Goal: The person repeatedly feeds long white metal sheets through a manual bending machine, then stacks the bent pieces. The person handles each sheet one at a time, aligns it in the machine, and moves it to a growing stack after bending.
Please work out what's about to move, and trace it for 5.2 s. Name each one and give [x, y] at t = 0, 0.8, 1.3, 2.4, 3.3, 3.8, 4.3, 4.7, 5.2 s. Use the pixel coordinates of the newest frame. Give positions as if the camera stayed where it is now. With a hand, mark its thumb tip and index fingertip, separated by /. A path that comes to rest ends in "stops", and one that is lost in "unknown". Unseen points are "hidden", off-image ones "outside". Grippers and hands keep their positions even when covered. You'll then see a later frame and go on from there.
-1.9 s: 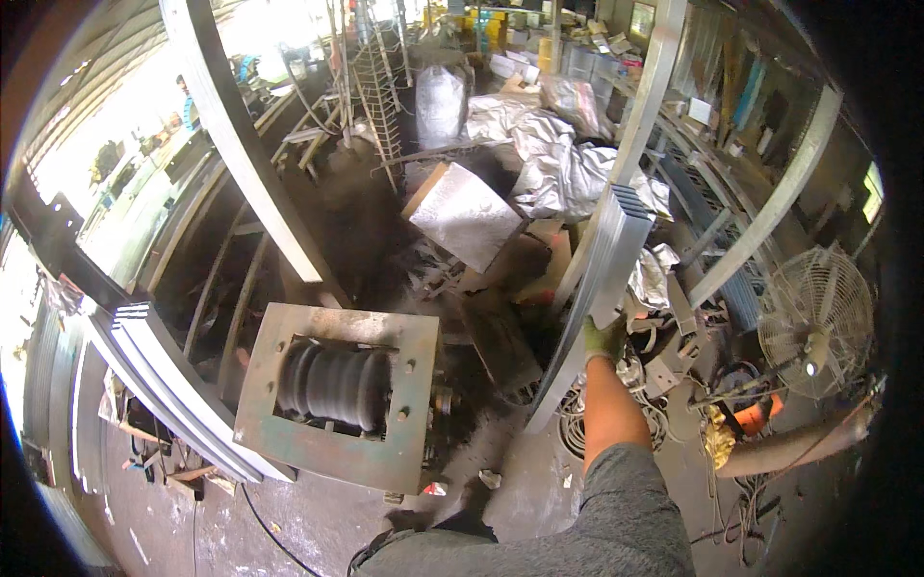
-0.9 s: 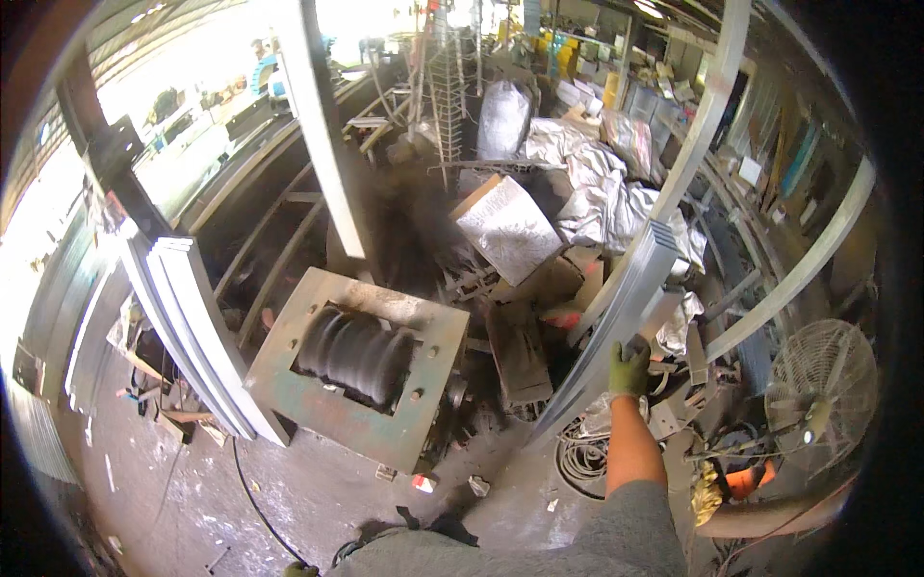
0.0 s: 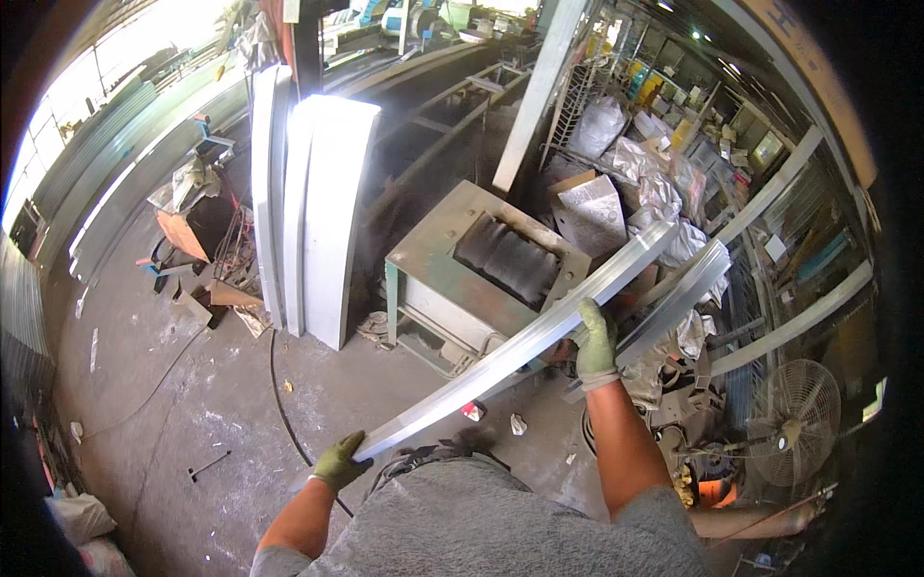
long silver metal bar: [513, 353] [454, 337] [471, 302] [401, 400] [496, 259] [531, 216] [525, 225] [500, 266] [446, 365]
left hand: [370, 461]/[361, 431] [321, 519]/[308, 503] [364, 456]/[354, 452] [281, 557]/[278, 549] [422, 371]/[411, 375] [475, 286]/[472, 285] [461, 310]/[457, 309] [426, 386]/[415, 390] [342, 514]/[337, 511]
right hand: [583, 302]/[572, 292] [461, 307]/[454, 318] [487, 265]/[472, 286] [383, 404]/[390, 410] [467, 407]/[478, 393] [539, 450]/[538, 452] [507, 434]/[510, 442] [481, 399]/[472, 409] [442, 354]/[442, 361]

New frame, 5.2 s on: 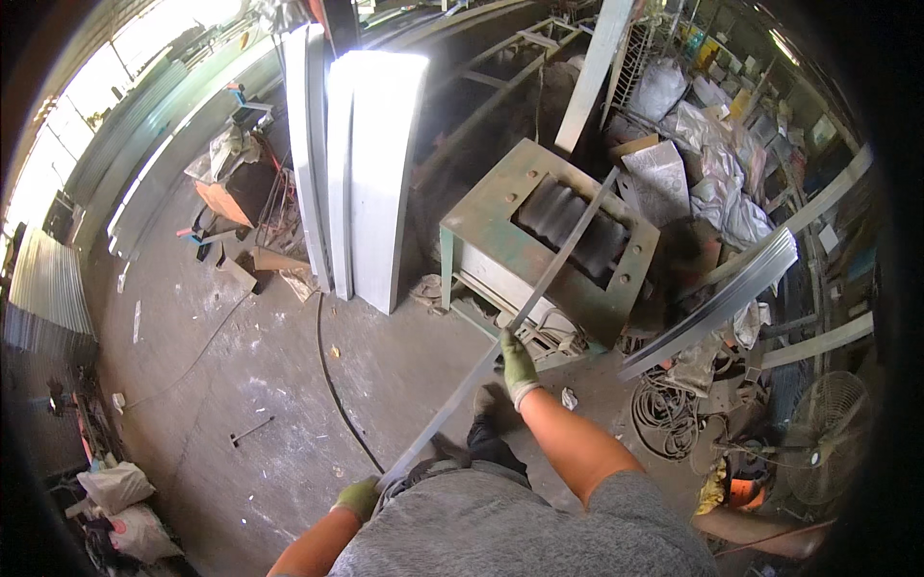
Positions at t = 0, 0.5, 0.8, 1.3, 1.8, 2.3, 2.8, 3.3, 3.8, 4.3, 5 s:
long silver metal bar: [502, 340] [479, 374] [513, 323] [545, 281] [539, 297] [500, 351] [472, 392] [477, 378] [554, 267] [594, 202] [596, 206]
left hand: [382, 491]/[377, 486] [356, 520]/[352, 511] [406, 466]/[399, 452] [467, 385]/[447, 399] [449, 409]/[434, 424] [396, 464]/[389, 474] [359, 507]/[356, 514] [354, 506]/[351, 511] [475, 379]/[451, 386] [547, 279]/[531, 283] [569, 265]/[540, 277]
right hand: [500, 330]/[499, 335] [459, 382]/[465, 382] [519, 282]/[548, 266] [553, 228]/[561, 220] [542, 257]/[543, 246] [493, 325]/[497, 307] [443, 390]/[449, 371] [437, 397]/[446, 374] [521, 291]/[533, 270] [562, 251]/[568, 239] [572, 225]/[579, 219]

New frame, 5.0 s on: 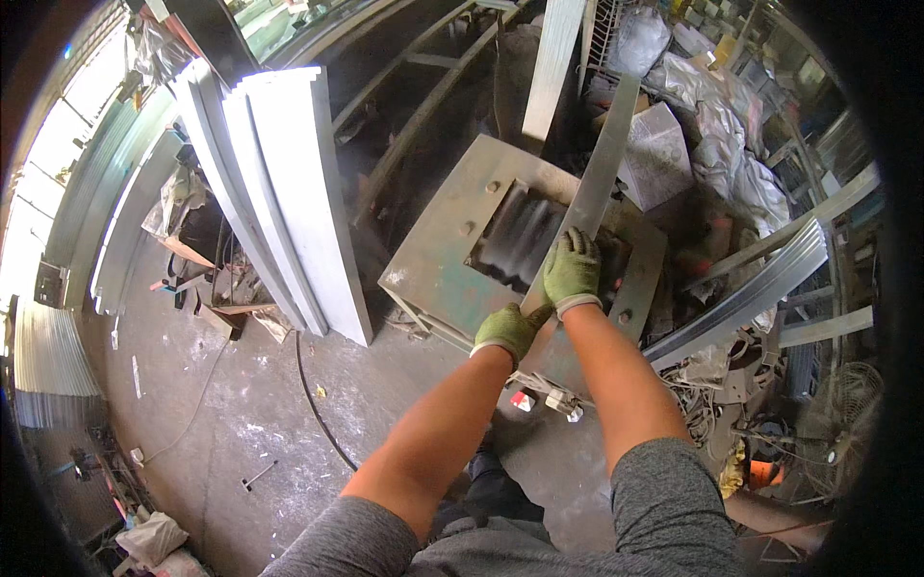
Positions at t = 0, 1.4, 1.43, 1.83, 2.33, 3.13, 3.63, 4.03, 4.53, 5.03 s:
long silver metal bar: [583, 219] [575, 218] [572, 222] [549, 264] [560, 277] [481, 418] [459, 438] [500, 350] [475, 405] [442, 444]
left hand: [551, 310]/[517, 319] [532, 352]/[501, 350] [528, 362]/[497, 358] [477, 419]/[447, 424] [509, 386]/[491, 385] [398, 528]/[391, 531] [363, 558]/[361, 558] [415, 506]/[409, 470] [396, 551]/[392, 531] outside/[350, 567]
right hand: [553, 248]/[562, 237] [532, 279]/[544, 261] [527, 287]/[539, 269] [515, 293]/[518, 274] [541, 257]/[546, 242] [421, 462]/[430, 449] [406, 517]/[399, 500] [456, 357]/[483, 358] [408, 453]/[430, 455] [356, 542]/[380, 535]

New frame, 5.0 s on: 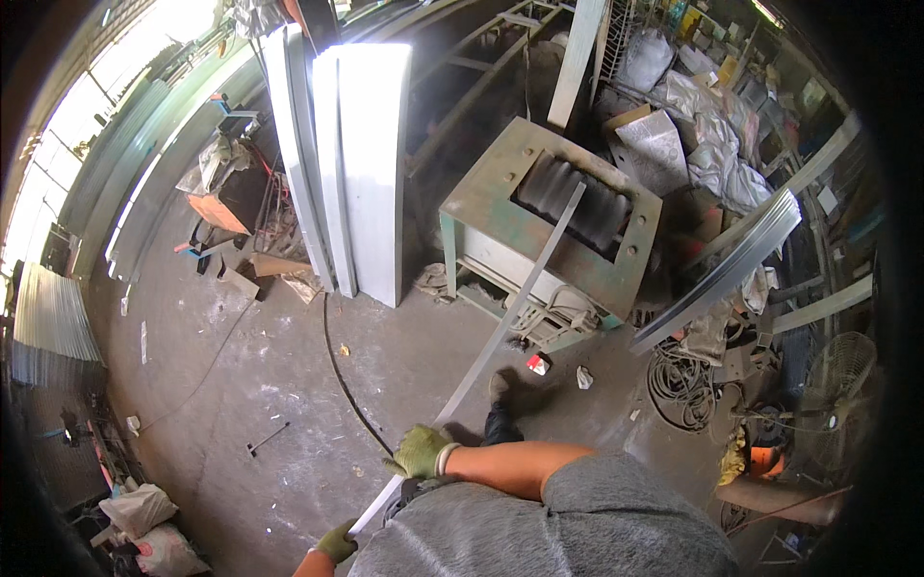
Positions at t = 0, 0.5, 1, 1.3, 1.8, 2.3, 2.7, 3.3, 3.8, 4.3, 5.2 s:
long silver metal bar: [474, 375] [523, 286] [581, 176] [598, 156] [566, 211] [501, 348] [501, 344] [545, 257] [547, 275] [514, 331] [500, 341]
left hand: [358, 537]/[365, 519] [414, 445]/[410, 435] [535, 270]/[518, 273] [549, 235]/[543, 237] [489, 352]/[478, 350] [386, 514]/[384, 506] [381, 505]/[376, 492] [465, 388]/[450, 400] [461, 393]/[454, 408] [413, 463]/[410, 473] [394, 484]/[388, 485]
right hand: [387, 466]/[411, 462] [463, 325]/[467, 318] [584, 391]/[588, 384] [609, 416]/[608, 419] [626, 319]/[632, 312] [476, 374]/[480, 362] [479, 368]/[485, 359] [535, 221]/[540, 218] [538, 233]/[546, 234] [493, 313]/[500, 309] [468, 350]/[476, 331]

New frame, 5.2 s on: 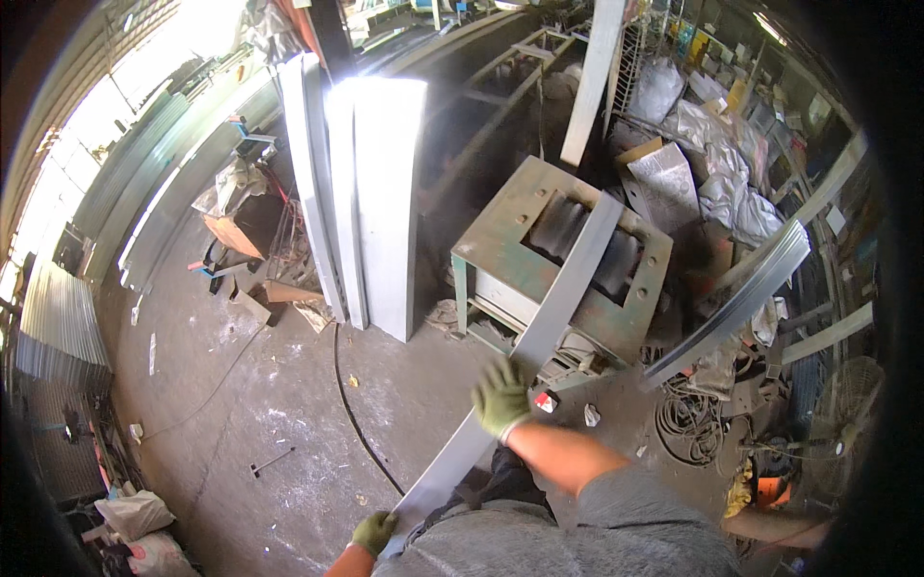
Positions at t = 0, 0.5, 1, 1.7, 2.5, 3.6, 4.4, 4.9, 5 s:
long silver metal bar: [508, 382] [581, 259] [608, 205] [607, 213] [580, 278] [596, 226] [572, 295] [526, 370] [518, 381]
left hand: [397, 516]/[390, 516] [523, 355]/[499, 360] [565, 279]/[555, 282] [553, 307]/[558, 299] [520, 393]/[499, 396] [540, 344]/[521, 338] [509, 413]/[484, 418] [442, 486]/[424, 488] [430, 502]/[413, 504]
right hand: [476, 391]/[484, 372] [549, 303]/[558, 283] [581, 294]/[583, 282] [567, 246]/[569, 238] [522, 348]/[527, 328] [550, 274]/[552, 262] [528, 320]/[532, 314] [464, 408]/[469, 401] [450, 429]/[457, 417]

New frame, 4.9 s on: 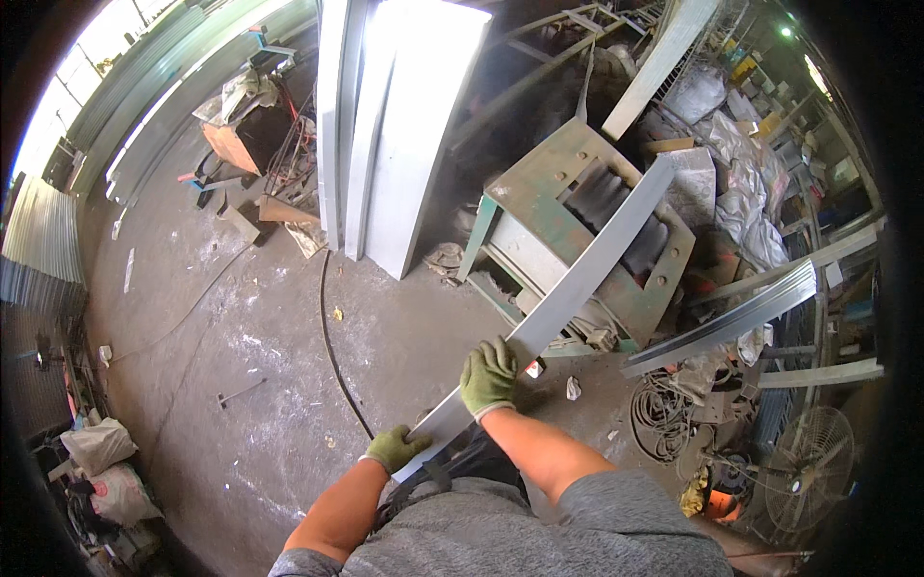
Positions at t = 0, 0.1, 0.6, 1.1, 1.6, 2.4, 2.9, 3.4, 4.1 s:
long silver metal bar: [537, 332] [526, 342] [493, 341] [526, 338] [681, 255] [491, 350] [555, 298] [579, 276] [510, 356]
left hand: [430, 442]/[408, 442] [414, 458]/[394, 457] [356, 475]/[341, 474] [281, 417]/[270, 403] [362, 400]/[353, 364] [308, 459]/[278, 399] [404, 448]/[396, 439] [442, 424]/[437, 415] [357, 501]/[352, 486]
right hand: [468, 362]/[474, 354] [449, 382]/[457, 370] [453, 385]/[469, 359] [561, 324]/[532, 308] [592, 319]/[590, 308] [514, 355]/[503, 338] [554, 302]/[545, 292] [583, 275]/[573, 270] [486, 382]/[483, 376]

